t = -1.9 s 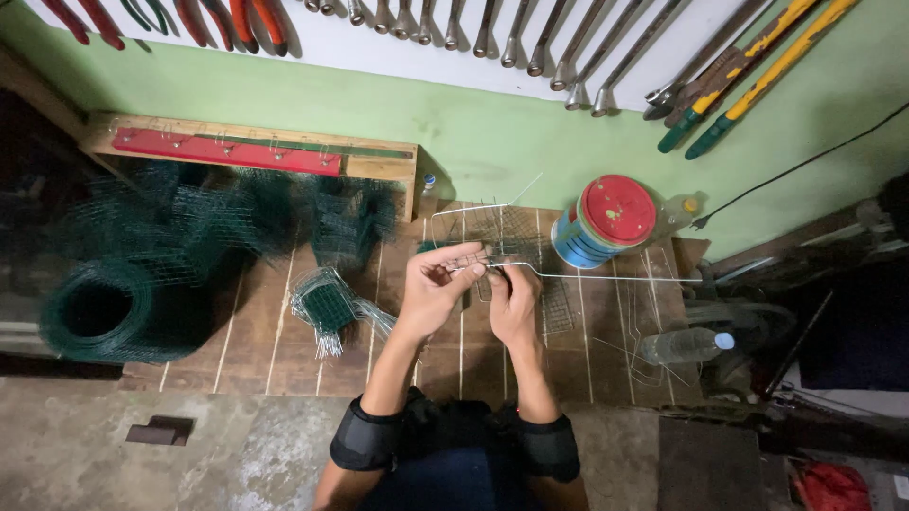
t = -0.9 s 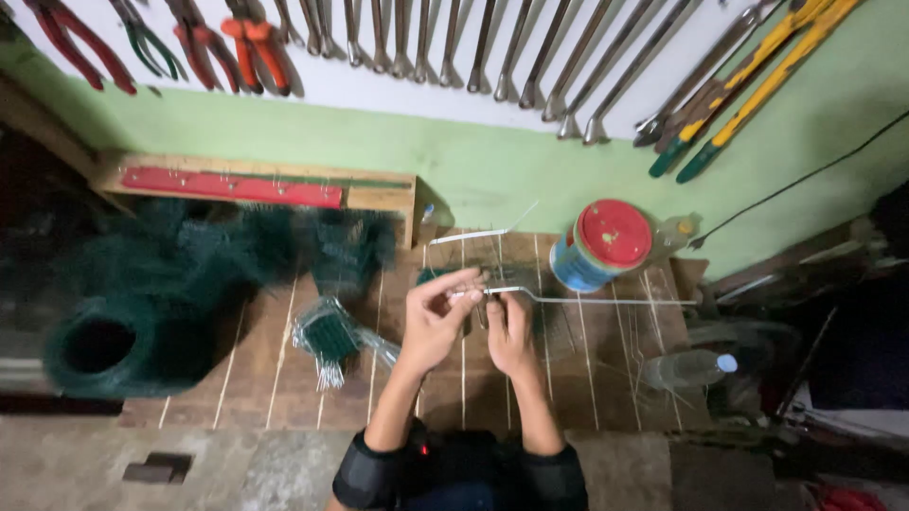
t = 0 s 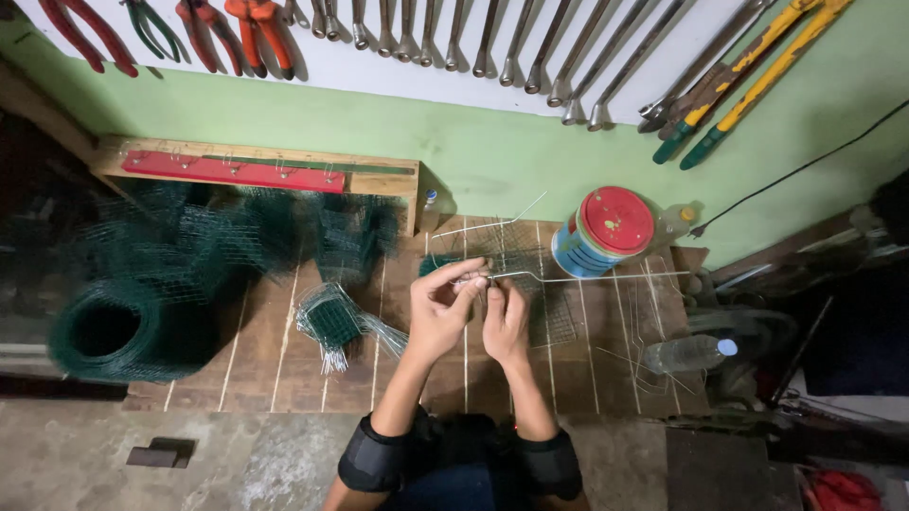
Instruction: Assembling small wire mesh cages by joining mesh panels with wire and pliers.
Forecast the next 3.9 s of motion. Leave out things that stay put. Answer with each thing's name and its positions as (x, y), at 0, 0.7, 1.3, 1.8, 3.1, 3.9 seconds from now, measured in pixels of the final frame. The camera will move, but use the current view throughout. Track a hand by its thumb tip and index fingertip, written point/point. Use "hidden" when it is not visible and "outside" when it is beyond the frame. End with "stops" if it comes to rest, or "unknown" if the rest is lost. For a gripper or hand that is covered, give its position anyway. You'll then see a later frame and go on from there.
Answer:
bent wire frame with mesh panel: (487, 250) (479, 249) (476, 246) (477, 244) (521, 247) (534, 257)
small red-handled pliers: (493, 282) (484, 282) (481, 282) (483, 280) (522, 281) (569, 287)
left hand: (481, 284)/(482, 261) (471, 285)/(470, 262) (467, 282)/(468, 257) (469, 281)/(470, 257) (520, 279)/(520, 258) (528, 284)/(496, 239)
right hand: (494, 287)/(484, 280) (482, 285)/(478, 286) (480, 283)/(469, 277) (483, 286)/(479, 275) (520, 284)/(512, 277) (556, 279)/(545, 280)

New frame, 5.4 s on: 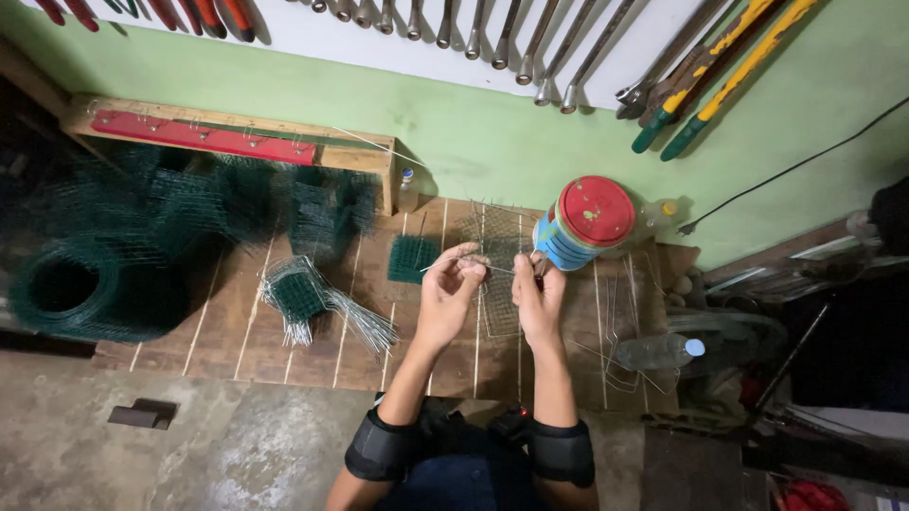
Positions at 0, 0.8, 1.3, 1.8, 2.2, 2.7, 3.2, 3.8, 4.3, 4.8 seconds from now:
bent wire frame with mesh panel: (498, 238) (502, 232) (503, 232) (500, 235) (488, 232) (466, 223) (462, 220) (438, 219) (448, 220) (451, 223)
small red-handled pliers: (538, 267) (532, 269) (533, 268) (526, 268) (522, 267) (488, 260) (469, 253) (447, 257) (457, 264) (456, 264)
left hand: (480, 269)/(478, 247) (485, 266)/(476, 246) (485, 273)/(468, 257) (481, 265)/(457, 260) (474, 274)/(480, 253) (466, 262)/(463, 236) (454, 254)/(454, 232) (429, 252)/(430, 235) (430, 259)/(437, 237) (435, 262)/(438, 242)
right hand: (520, 259)/(525, 274) (508, 263)/(511, 268) (509, 262)/(510, 270) (506, 265)/(506, 276) (504, 264)/(501, 265) (490, 270)/(488, 256) (471, 261)/(460, 264) (446, 261)/(439, 258) (440, 258)/(460, 244) (441, 258)/(454, 249)

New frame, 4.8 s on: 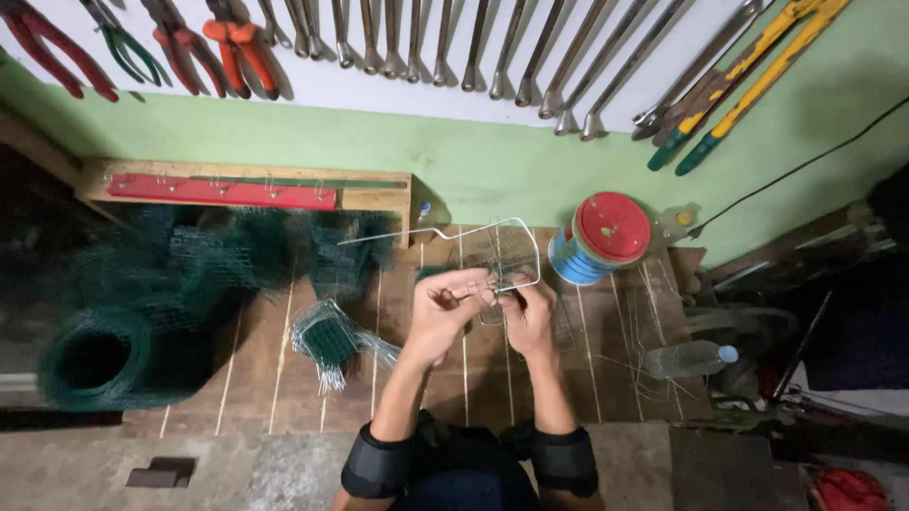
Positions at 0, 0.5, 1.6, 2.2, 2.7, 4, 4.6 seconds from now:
bent wire frame with mesh panel: (498, 255) (497, 261) (494, 259) (503, 257) (528, 256) (543, 257) (544, 261)
small red-handled pliers: (508, 295) (504, 291) (494, 291) (534, 283) (557, 293) (572, 302) (572, 305)
left hand: (486, 294)/(486, 275) (488, 295)/(488, 279) (483, 288)/(484, 269) (493, 296)/(495, 278) (503, 296)/(500, 269) (527, 297)/(518, 271) (523, 300)/(516, 279)
right hand: (495, 291)/(502, 280) (498, 291)/(500, 289) (496, 294)/(486, 292) (519, 280)/(517, 295) (545, 278)/(540, 293) (555, 289)/(548, 307) (557, 291)/(549, 308)

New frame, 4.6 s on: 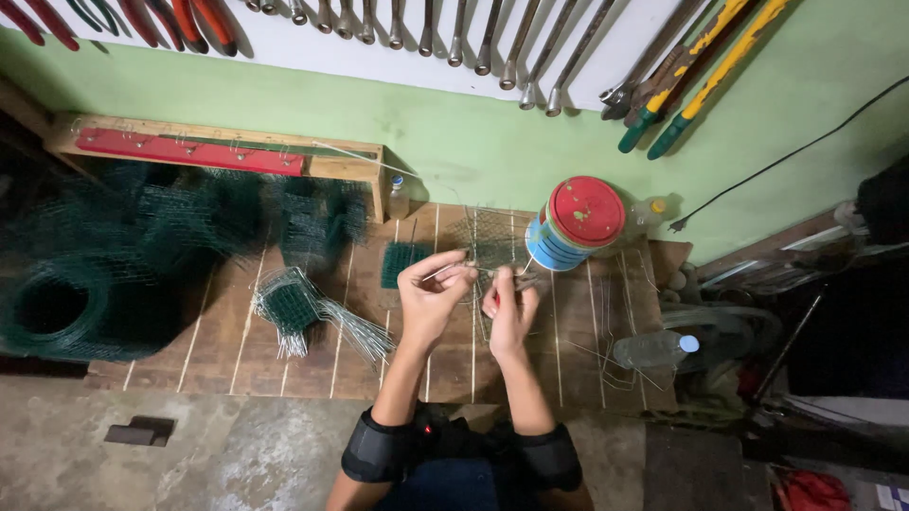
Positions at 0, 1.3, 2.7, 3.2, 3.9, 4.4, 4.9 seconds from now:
left hand: (469, 277)/(463, 255) (478, 281)/(472, 258) (485, 279)/(484, 259) (485, 281)/(486, 261) (491, 281)/(493, 266) (484, 277)/(486, 253) (480, 281)/(480, 255)
right hand: (506, 270)/(498, 287) (501, 267)/(495, 279) (498, 278)/(500, 264) (494, 284)/(495, 274) (502, 277)/(503, 277) (512, 277)/(506, 279) (502, 279)/(500, 285)

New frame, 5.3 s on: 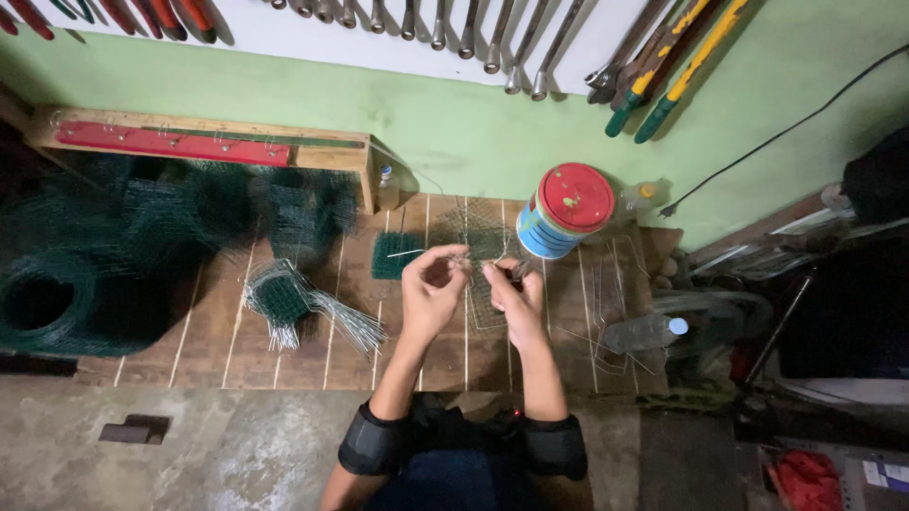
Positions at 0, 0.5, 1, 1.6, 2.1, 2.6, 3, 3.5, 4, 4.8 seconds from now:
bent wire frame with mesh panel: (473, 231) (474, 273) (435, 259) (434, 222) (425, 218) (412, 218) (392, 219) stops
small red-handled pliers: (517, 274) (528, 267) (497, 263) (478, 262) (463, 264) (455, 266) (440, 269) stops
left hand: (467, 267)/(465, 248) (442, 305)/(471, 300) (404, 246)/(375, 203) (420, 250)/(413, 217) (403, 240)/(401, 225) (398, 249)/(390, 218) (384, 250)/(369, 221) (379, 239)/(365, 217) (378, 245)/(364, 218) (388, 254)/(377, 222)
right hand: (489, 269)/(489, 272) (511, 258)/(503, 252) (484, 243)/(478, 247) (475, 233)/(468, 232) (456, 240)/(449, 238) (448, 240)/(441, 240) (430, 246)/(424, 247) (423, 244)/(416, 243) (422, 244)/(415, 245) (430, 245)/(423, 246)

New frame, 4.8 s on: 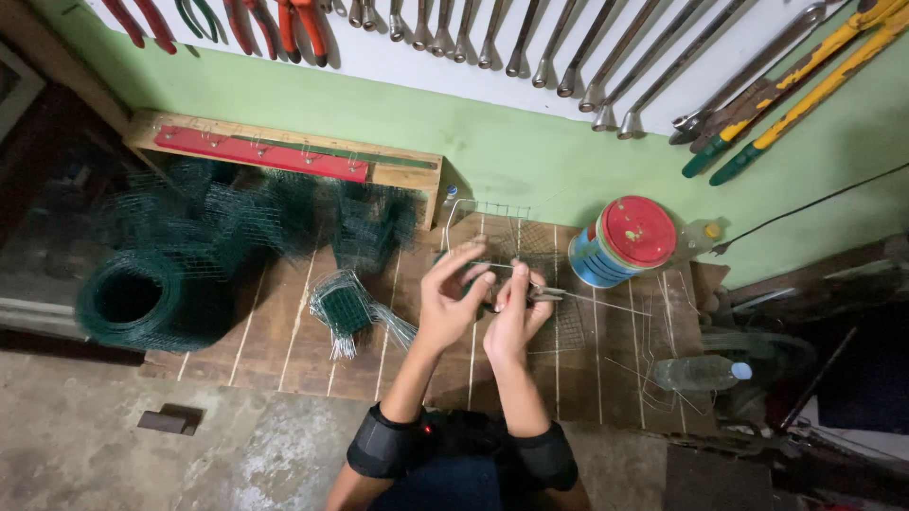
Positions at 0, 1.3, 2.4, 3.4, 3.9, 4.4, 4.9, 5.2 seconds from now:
bent wire frame with mesh panel: (489, 240) (513, 249) (530, 255) (541, 265) (506, 261) (449, 270) (372, 300) (364, 293)
small red-handled pliers: (528, 295) (558, 304) (573, 307) (590, 312) (568, 296) (514, 301) (429, 312) (415, 308)
left hand: (485, 276)/(479, 244) (526, 285)/(523, 260) (542, 285)/(531, 267) (519, 269)/(515, 240) (499, 271)/(491, 230) (443, 286)/(430, 256) (369, 322)/(346, 295) (356, 323)/(340, 300)
right hand: (521, 269)/(512, 269) (546, 280)/(536, 281) (560, 284)/(546, 283) (577, 287)/(576, 278) (563, 286)/(558, 266) (492, 295)/(489, 297) (415, 312)/(418, 314) (401, 308)/(409, 310)

